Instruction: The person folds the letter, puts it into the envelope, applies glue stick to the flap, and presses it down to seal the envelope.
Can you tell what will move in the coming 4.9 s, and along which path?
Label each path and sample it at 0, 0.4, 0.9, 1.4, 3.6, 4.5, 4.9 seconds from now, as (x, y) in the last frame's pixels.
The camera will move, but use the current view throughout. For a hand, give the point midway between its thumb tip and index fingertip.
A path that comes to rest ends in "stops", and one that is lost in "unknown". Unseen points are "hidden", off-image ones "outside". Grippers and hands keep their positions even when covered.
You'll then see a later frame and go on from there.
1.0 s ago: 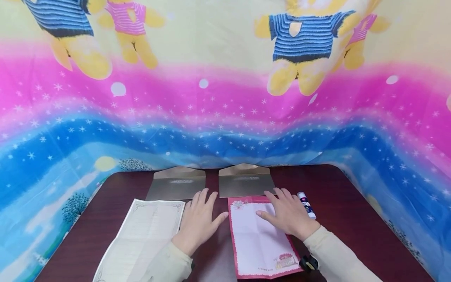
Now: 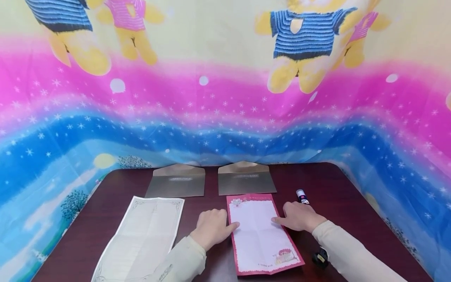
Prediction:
pink-bordered letter paper: (259, 230) (259, 229) (260, 230) (259, 228) (258, 229) (258, 236) (258, 240)
left hand: (233, 229) (235, 231) (237, 233) (233, 232) (230, 216) (233, 222) (248, 231)

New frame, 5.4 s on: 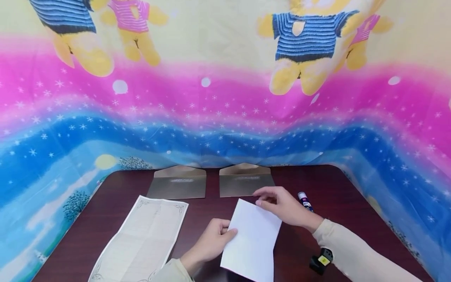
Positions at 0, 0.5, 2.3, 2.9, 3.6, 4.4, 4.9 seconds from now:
pink-bordered letter paper: (252, 239) (243, 219) (253, 232) (252, 245) (243, 223) (248, 217) (257, 211)
left hand: (243, 232) (231, 214) (230, 223) (239, 235) (234, 223) (233, 217) (230, 201)
right hand: (258, 201) (271, 202) (263, 212) (254, 216) (255, 210) (256, 221) (266, 213)

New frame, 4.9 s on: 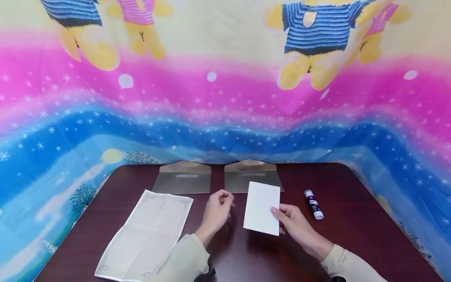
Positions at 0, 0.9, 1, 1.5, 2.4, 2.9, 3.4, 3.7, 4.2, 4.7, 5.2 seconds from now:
gold envelope: (252, 175) (252, 175) (252, 175) (251, 176) (248, 186) (247, 192) (244, 203) (242, 208) (236, 207) (237, 209) (237, 213)
left hand: (235, 198) (233, 186) (231, 185) (232, 188) (231, 188) (234, 183) (236, 187) (236, 187) (225, 184) (228, 187) (227, 191)
right hand: (272, 211) (275, 209) (274, 209) (275, 207) (278, 204) (277, 202) (274, 208) (273, 209) (275, 211) (273, 214) (269, 214)

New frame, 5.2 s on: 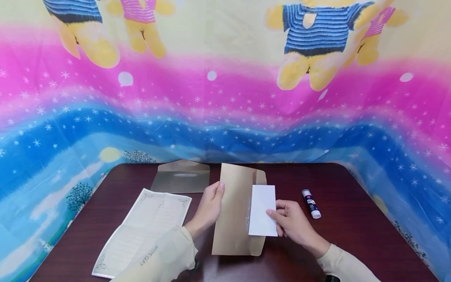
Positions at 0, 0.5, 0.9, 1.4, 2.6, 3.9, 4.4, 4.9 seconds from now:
gold envelope: (238, 210) (243, 213) (245, 217) (247, 217) (251, 214) (238, 191) (249, 192) (251, 196)
left hand: (226, 190) (229, 194) (232, 197) (232, 196) (243, 208) (228, 194) (218, 186) (218, 205)
right hand: (268, 213) (262, 217) (261, 219) (260, 216) (263, 203) (273, 215) (277, 208) (285, 204)

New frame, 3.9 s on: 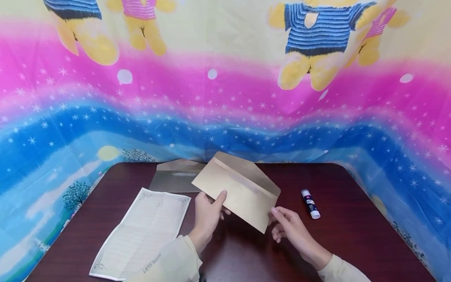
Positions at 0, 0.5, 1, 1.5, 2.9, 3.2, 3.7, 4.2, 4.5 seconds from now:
gold envelope: (238, 191) (250, 192) (252, 196) (249, 207) (247, 213) stops
left hand: (228, 194) (217, 185) (218, 205) (216, 216) (216, 222) (216, 222) (216, 217) (231, 212) (243, 215)
right hand: (273, 215) (277, 208) (285, 204) (282, 215) (280, 221) (280, 220) (281, 212) (298, 201) (307, 199)

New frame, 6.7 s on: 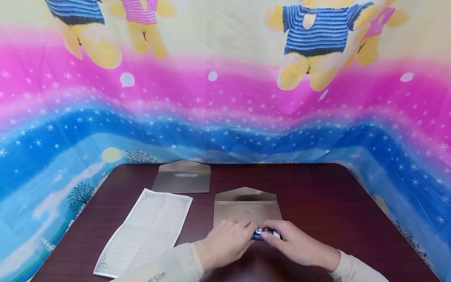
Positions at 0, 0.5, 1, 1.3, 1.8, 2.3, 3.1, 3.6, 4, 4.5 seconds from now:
glue stick: (262, 233) (263, 242) (262, 244) (260, 241) (268, 229) (271, 228) (271, 222) stops
translucent glue stick cap: hidden hidden hidden hidden (234, 217) (217, 208) (207, 202) (205, 204) (205, 206) hidden
left hand: (256, 236) (257, 240) (255, 247) (256, 246) (240, 220) (224, 208) (209, 203) (207, 207) (205, 207) (214, 192)
right hand: (261, 236) (259, 249) (259, 253) (257, 248) (267, 236) (271, 234) (274, 229) stops

